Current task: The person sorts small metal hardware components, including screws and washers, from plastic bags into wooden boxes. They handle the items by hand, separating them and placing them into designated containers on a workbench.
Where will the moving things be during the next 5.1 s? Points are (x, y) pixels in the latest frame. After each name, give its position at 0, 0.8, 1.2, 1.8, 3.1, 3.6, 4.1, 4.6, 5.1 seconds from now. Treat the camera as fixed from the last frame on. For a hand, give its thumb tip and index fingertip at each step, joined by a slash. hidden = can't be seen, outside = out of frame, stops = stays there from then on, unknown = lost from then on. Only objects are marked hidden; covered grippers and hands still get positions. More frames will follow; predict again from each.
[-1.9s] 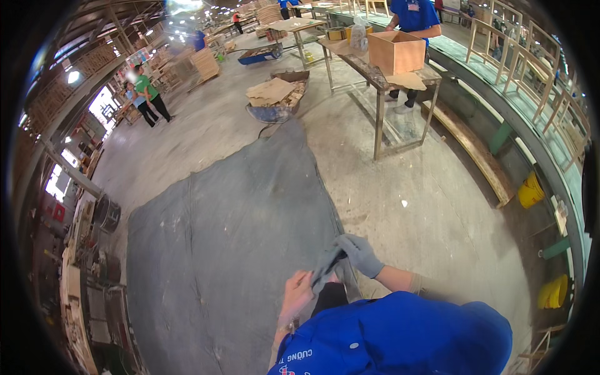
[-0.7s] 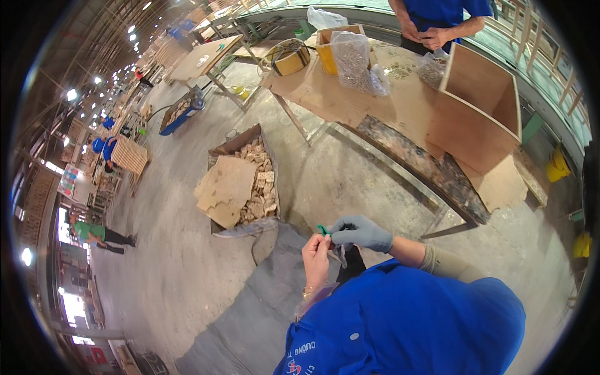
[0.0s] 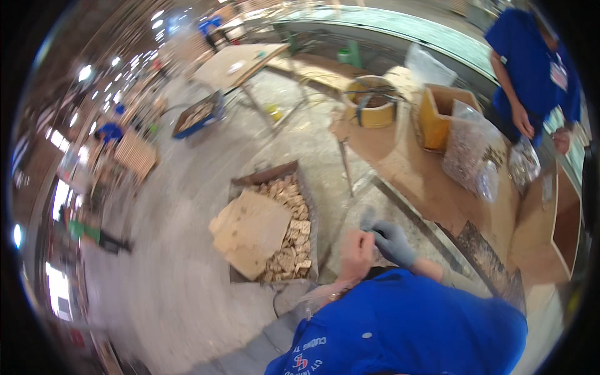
left hand: (370, 236)/(368, 237) (380, 156)/(392, 153) (377, 174)/(386, 172) (449, 179)/(456, 178) (475, 149)/(490, 147) (496, 197)/(505, 214) (492, 191)/(502, 203) (480, 201)/(487, 202) (481, 192)/(483, 196)
right hand: (371, 236)/(371, 235) (363, 176)/(360, 185) (390, 196)/(385, 203) (423, 218)/(420, 225) (443, 195)/(445, 198) (498, 220)/(493, 221) (468, 219)/(474, 217) (466, 223)/(461, 229) (455, 222)/(461, 226)

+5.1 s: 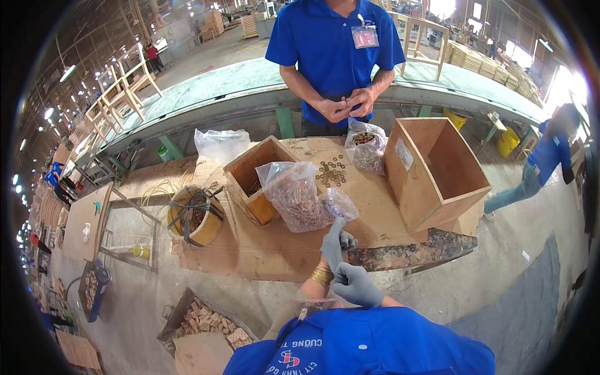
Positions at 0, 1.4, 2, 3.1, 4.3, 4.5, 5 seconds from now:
small clear plastic bag of washers with blue print: (339, 204) (339, 204) (364, 209) (364, 200) (356, 195) (355, 189) (338, 188)
left hand: (344, 227)/(350, 226) (298, 216)/(296, 212) (286, 226)/(288, 216) (355, 196)/(367, 196) (357, 172)/(351, 178) (356, 166)/(351, 170) (339, 160)/(337, 161)
right hand: (335, 284)/(343, 281) (321, 231)/(324, 227) (374, 203)/(374, 208) (360, 209)/(363, 210) (365, 191)/(358, 185) (358, 191)/(354, 186) (350, 198)/(351, 197)

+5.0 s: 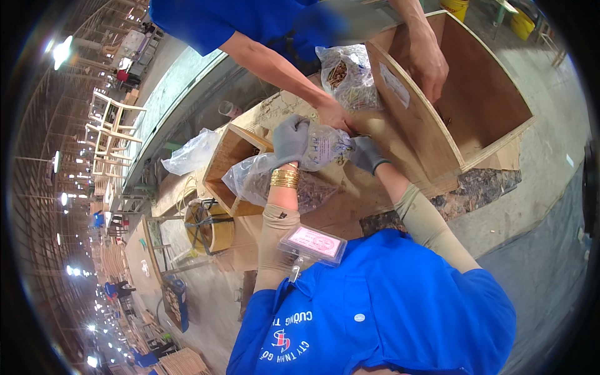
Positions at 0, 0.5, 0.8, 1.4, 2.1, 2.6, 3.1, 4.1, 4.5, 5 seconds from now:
small clear plastic bag of washers with blue print: (325, 146) (332, 140) (334, 130) (340, 133) (330, 142) (181, 258) (195, 238) (200, 243) stops
left hand: (306, 122)/(305, 123) (296, 129)/(299, 124) (295, 118)/(300, 118) (317, 122)/(322, 124) (333, 153)/(329, 158) (178, 274)/(174, 273) (205, 223)/(189, 227) (206, 229)/(205, 227) (221, 244)/(219, 236) (344, 155)/(343, 147)
right hand: (346, 150)/(348, 146) (356, 142)/(349, 136) (361, 140)/(354, 140) (359, 131)/(348, 126) (352, 147)/(346, 144) (369, 152)/(367, 147) (296, 180)/(296, 178) (322, 134)/(325, 129) (340, 94)/(340, 91) (361, 145)/(359, 137)

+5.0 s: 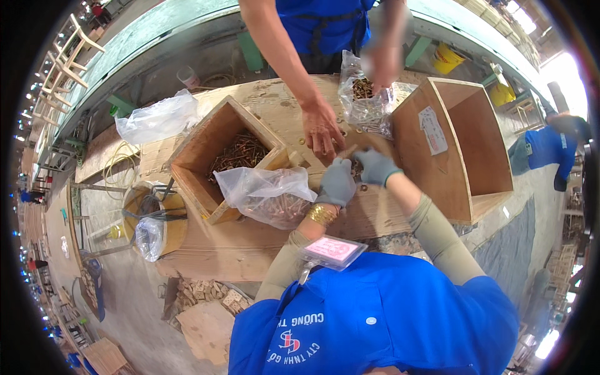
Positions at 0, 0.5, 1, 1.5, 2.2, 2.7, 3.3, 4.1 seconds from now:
handful of brass washers: hidden (348, 172) (348, 187) (348, 193) (338, 215) (341, 210) (372, 192) (331, 209)
handful of brass screws: hidden hidden hidden hidden hidden (378, 101) (407, 214) hidden
left hand: (347, 172)/(347, 163) (348, 152)/(358, 153) (345, 170)/(350, 172) (348, 177)/(351, 177) (337, 199)/(341, 197) (340, 194)/(346, 192) (376, 186)/(377, 183) (331, 197)/(329, 191)
right hand: (361, 165)/(359, 156) (358, 162)/(356, 159) (351, 76)/(355, 73) (354, 98)/(356, 92) (367, 82)/(367, 84) (381, 88)/(378, 89) (410, 206)/(404, 200) (355, 191)/(356, 182)

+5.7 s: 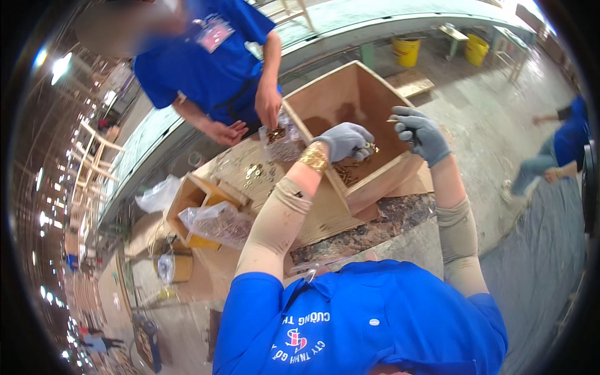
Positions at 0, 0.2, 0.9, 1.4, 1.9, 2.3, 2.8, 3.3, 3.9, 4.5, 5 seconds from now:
handful of brass screws: (396, 122) (397, 126) (412, 122) (412, 120) (412, 119) (411, 123) (410, 118) hidden hidden hidden hidden
left hand: (368, 144)/(373, 145) (371, 131)/(378, 132) (373, 125)/(375, 127) (370, 133)/(370, 131) (365, 141)/(363, 140) (369, 143)/(367, 141) (384, 130)/(383, 126) (366, 125)/(368, 125) (342, 129)/(343, 125) (349, 132)/(351, 131) (367, 136)/(371, 133)
right hand: (403, 115)/(396, 109) (400, 111)/(396, 113) (415, 109)/(410, 105) (417, 110)/(413, 105) (417, 109)/(412, 105) (417, 110)/(412, 105) (418, 108)/(413, 104) (386, 101)/(383, 96) (333, 126)/(328, 115) (350, 128)/(349, 134) (395, 114)/(383, 105)

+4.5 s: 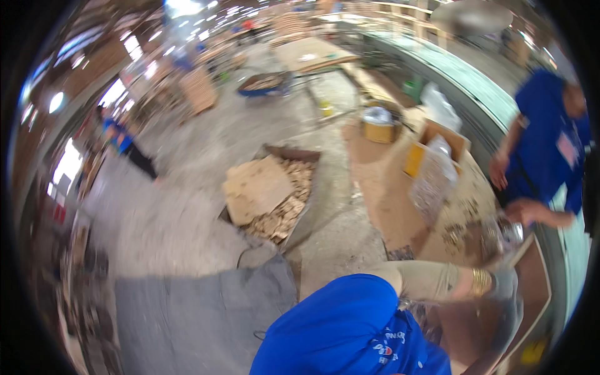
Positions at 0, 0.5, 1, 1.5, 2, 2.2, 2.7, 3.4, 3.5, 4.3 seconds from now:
left hand: (508, 299)/(508, 301) (501, 316)/(502, 319) (494, 319)/(495, 323) (501, 319)/(501, 321) (513, 315)/(513, 317) (512, 314)/(514, 315) (519, 309)/(518, 309) (516, 307)/(515, 308) (516, 308)/(515, 312) (510, 321)/(509, 321)
right hand: (513, 301)/(509, 300) (510, 339)/(518, 328) (504, 339)/(515, 325) (509, 343)/(515, 334) (510, 341)/(514, 331) (505, 334)/(511, 323) (495, 332)/(503, 321) (492, 346)/(492, 342) (500, 341)/(505, 329) (513, 326)/(513, 322)

